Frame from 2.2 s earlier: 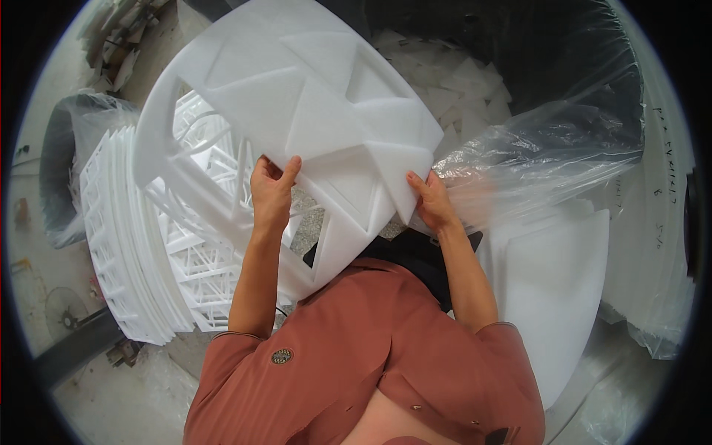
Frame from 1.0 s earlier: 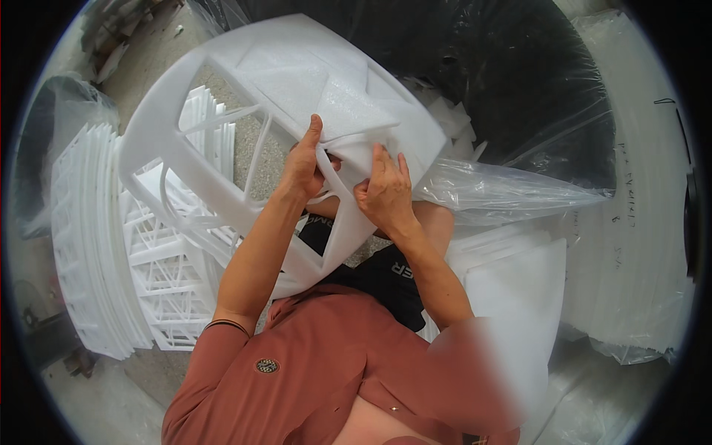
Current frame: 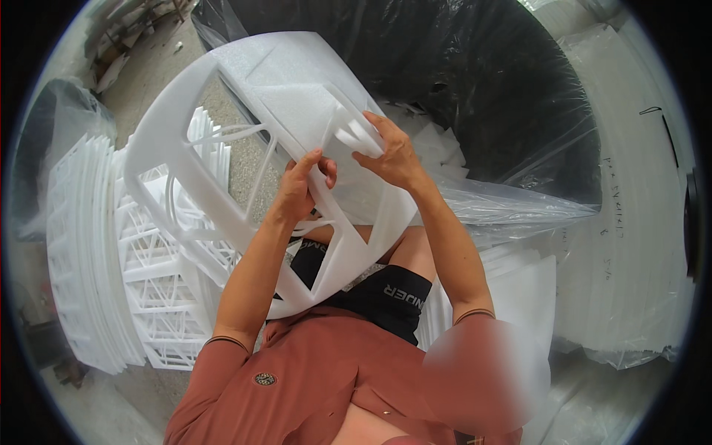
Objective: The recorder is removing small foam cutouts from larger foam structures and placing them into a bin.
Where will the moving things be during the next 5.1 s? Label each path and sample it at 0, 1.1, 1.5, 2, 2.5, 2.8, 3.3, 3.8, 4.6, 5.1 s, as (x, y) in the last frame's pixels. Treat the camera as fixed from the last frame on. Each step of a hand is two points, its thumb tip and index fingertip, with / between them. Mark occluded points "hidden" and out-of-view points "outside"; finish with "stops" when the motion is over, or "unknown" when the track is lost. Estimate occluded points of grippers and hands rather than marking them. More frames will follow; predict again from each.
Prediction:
white die-cut foam sheets: (273, 161) (278, 172) (283, 154) (288, 146) (272, 147) (279, 156) (275, 158) (273, 156) (275, 150) (274, 158)
triangular white foam cutouts: (300, 111) (313, 119) (415, 51) hidden hidden hidden hidden hidden hidden hidden
triangular white foam cutouts: hidden (270, 72) (243, 64) (334, 28) (502, 100) hidden hidden hidden hidden hidden
triangular white foam cutouts: hidden hidden hidden hidden (384, 145) (389, 142) (377, 157) (390, 161) hidden hidden
triangular white foam cutouts: hidden hidden hidden hidden (366, 99) (366, 101) (359, 108) (371, 110) (381, 114) (489, 94)
triangular white foam cutouts: hidden hidden hidden hidden hidden hidden (304, 87) (325, 85) (322, 88) (307, 98)
triangular white foam cutouts: hidden hidden hidden hidden hidden hidden (275, 49) (299, 37) (299, 39) (282, 56)
left hand: (314, 148)/(326, 158) (270, 110)/(254, 110) (254, 75)/(253, 78) (268, 53)/(292, 52) (207, 59)/(232, 59) (242, 80)/(212, 76) (342, 127)/(337, 133) (345, 124)/(360, 141) (336, 129)/(357, 130) (318, 127)/(328, 130)
right hand: (355, 157)/(366, 112) (332, 144)/(329, 119) (413, 84)/(411, 77) (313, 64)/(338, 38) (439, 119)/(438, 131) (403, 158)/(389, 156) (393, 191)/(401, 181) (369, 180)/(406, 145) (360, 153)/(397, 97) (497, 101)/(487, 101)

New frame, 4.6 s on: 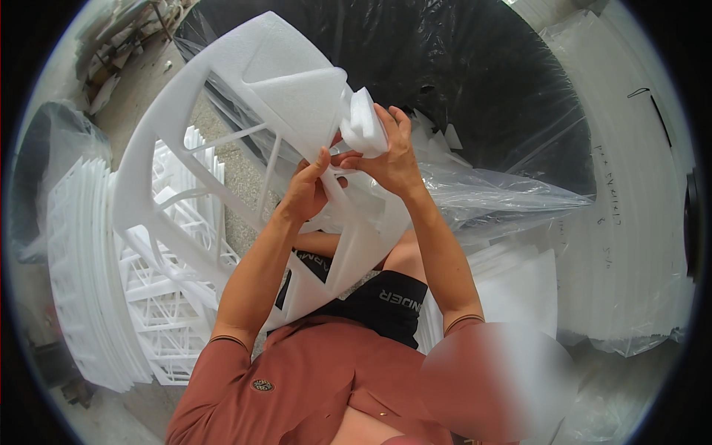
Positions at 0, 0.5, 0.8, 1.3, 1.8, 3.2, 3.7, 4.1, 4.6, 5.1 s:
white die-cut foam sheets: (261, 167) (260, 175) (263, 171) (270, 177) (258, 169) (289, 166) (280, 177) (268, 168) (296, 162) (148, 262)
triangular white foam cutouts: (363, 122) (471, 92) hidden hidden hidden hidden hidden hidden hidden hidden
triangular white foam cutouts: (303, 102) (290, 113) (316, 112) (330, 113) (448, 41) hidden hidden hidden hidden hidden
triangular white foam cutouts: (276, 56) (262, 73) (301, 54) (311, 66) (297, 67) (435, 94) hidden hidden hidden hidden
left hand: (318, 142)/(341, 140) (303, 141)/(313, 143) (332, 151)/(321, 135) (311, 147)/(289, 125) (278, 80)/(272, 78) (280, 70)/(289, 78) (258, 19)/(272, 29) (333, 334)/(347, 313) (199, 258)/(219, 235) (158, 389)/(146, 372)
right hand: (344, 163)/(377, 104) (479, 99)/(470, 100) (332, 163)/(343, 95) (349, 143)/(347, 110) (427, 81)/(436, 72) (464, 99)/(461, 100) (377, 276)/(354, 244) (408, 198)/(395, 187) (501, 208)/(480, 189) (284, 192)/(269, 178)

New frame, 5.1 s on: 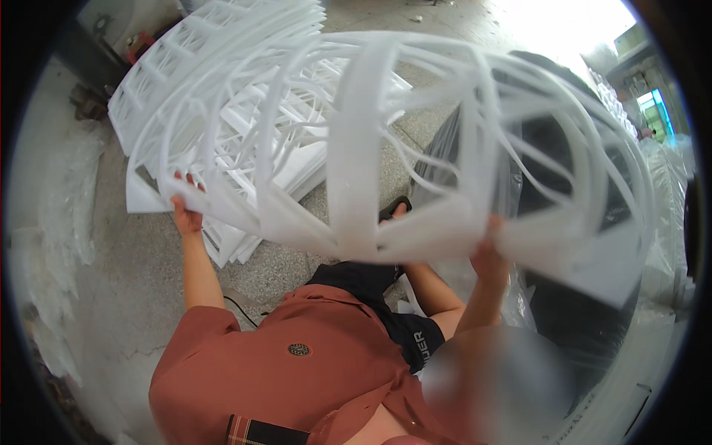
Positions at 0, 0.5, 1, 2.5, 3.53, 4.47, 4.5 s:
white die-cut foam sheets: (362, 145) (315, 138) (284, 119) (348, 157) stops
white die-cut foam sheets: hidden hidden hidden (500, 420) (500, 420) outside outside
left hand: (172, 199)/(177, 174) (227, 226)/(224, 226) (217, 228)/(215, 230) (407, 216)/(417, 201) (417, 270)/(432, 260) (415, 398)/(407, 394) (412, 401)/(406, 398)
right hand: (489, 238)/(482, 215) (379, 123)/(387, 121) (379, 109)/(390, 109) (482, 329)/(492, 326) (403, 411)/(426, 424) (366, 417)/(393, 423) (365, 415)/(390, 421)

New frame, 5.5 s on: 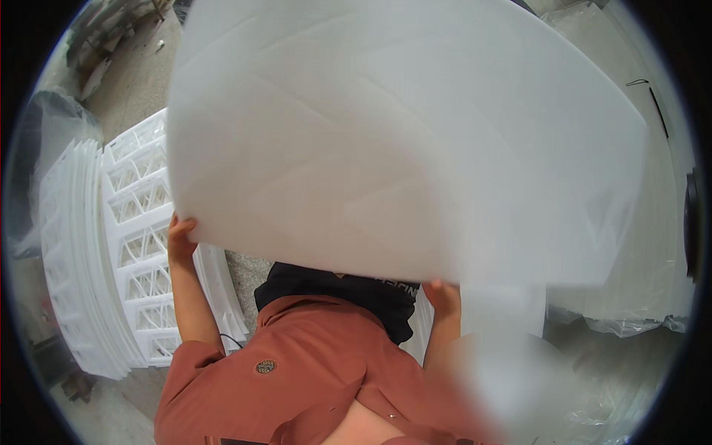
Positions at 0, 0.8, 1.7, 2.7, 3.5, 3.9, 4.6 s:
white die-cut foam sheets: (384, 150) (240, 193) (261, 137) (273, 143) (272, 148) (276, 143) (280, 150)
triangular white foam cutouts: hidden hidden (269, 186) (375, 133) hidden hidden hidden
triangular white foam cutouts: hidden hidden hidden (242, 177) (344, 120) (409, 109) hidden
triangular white foam cutouts: hidden hidden hidden hidden (242, 142) (242, 146) (254, 158)
left hand: (189, 221)/(192, 192) (207, 234)/(211, 209) (242, 213)/(239, 185) (257, 222)/(246, 191) (199, 155)/(205, 150) (197, 160)/(194, 155) (234, 178)/(233, 152)
right hand: (437, 280)/(435, 242) (367, 180)/(357, 181) (357, 175)/(377, 165) (373, 148)/(375, 140) (347, 144)/(347, 129) (413, 115)/(396, 120) (244, 194)/(267, 133)

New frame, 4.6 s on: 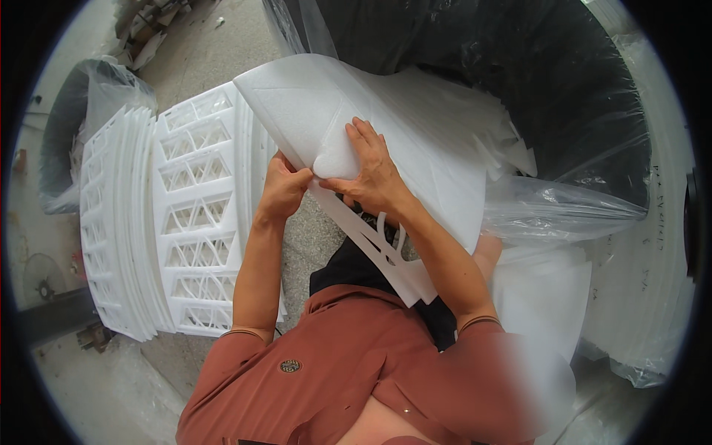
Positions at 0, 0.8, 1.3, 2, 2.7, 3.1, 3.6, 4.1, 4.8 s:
white die-cut foam sheets: (378, 150) (366, 159) (387, 167) (410, 169) (378, 155) (294, 154) (298, 140) (304, 129) (305, 147)
triangular white foam cutouts: (337, 150) (462, 107) hidden hidden hidden hidden hidden hidden hidden
triangular white foam cutouts: (291, 117) (293, 125) (339, 90) (489, 87) hidden hidden hidden hidden hidden
triangular white foam cutouts: hidden hidden hidden hidden hidden (334, 181) (331, 175) (332, 149) (389, 182)
triangular white foam cutouts: hidden hidden hidden hidden hidden hidden (286, 140) (288, 103) (311, 170)
left hand: (313, 168)/(313, 139) (291, 151)/(297, 147) (280, 153)/(336, 132) (305, 131)/(317, 118) (225, 92)/(243, 82) (141, 111)/(127, 95) (306, 207)/(293, 209) (290, 178)/(283, 152) (315, 234)/(319, 212)
right hand: (322, 186)/(353, 126) (458, 100)/(455, 99) (330, 142)/(353, 76) (508, 101)/(500, 97) (503, 166)/(495, 142) (379, 207)/(366, 188) (362, 208)/(339, 196) (490, 169)/(497, 142) (390, 191)/(393, 175)

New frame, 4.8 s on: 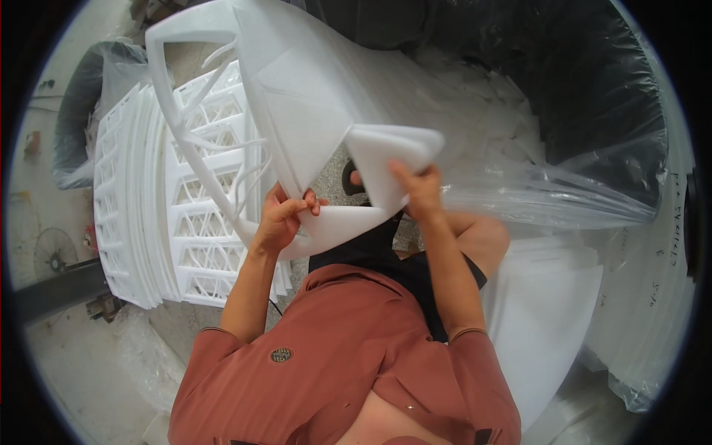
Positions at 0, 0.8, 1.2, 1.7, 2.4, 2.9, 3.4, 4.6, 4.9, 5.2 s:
white die-cut foam sheets: (300, 117) (301, 129) (328, 125) (313, 137) (295, 130) (308, 132) (279, 147) (279, 135) (265, 127) (262, 134)
triangular white foam cutouts: (306, 139) (292, 158) (313, 147) hidden hidden hidden hidden hidden hidden hidden
triangular white foam cutouts: hidden hidden hidden (307, 108) (400, 66) hidden hidden hidden hidden hidden
triangular white foam cutouts: hidden hidden hidden (264, 65) (275, 71) (492, 73) hidden hidden hidden hidden
triangular white foam cutouts: hidden hidden hidden hidden hidden hidden (353, 183) (444, 138) hidden hidden
triangular white foam cutouts: hidden hidden hidden hidden hidden hidden hidden (311, 144) (324, 152) (311, 162)
left hand: (306, 204)/(312, 182) (299, 218)/(287, 197) (244, 117)/(234, 117) (261, 115)/(274, 112) (251, 117)/(276, 112) (246, 120)/(268, 106) (171, 129)/(163, 120) (309, 199)/(316, 179) (301, 208)/(318, 181) (298, 232)/(277, 198)
right hand: (389, 165)/(394, 149) (310, 185)/(303, 153) (321, 172)/(331, 137) (291, 152)/(338, 85) (393, 79)/(409, 64) (493, 83)/(482, 74) (373, 227)/(365, 192) (443, 135)/(451, 132) (328, 190)/(346, 130) (316, 187)/(328, 142)

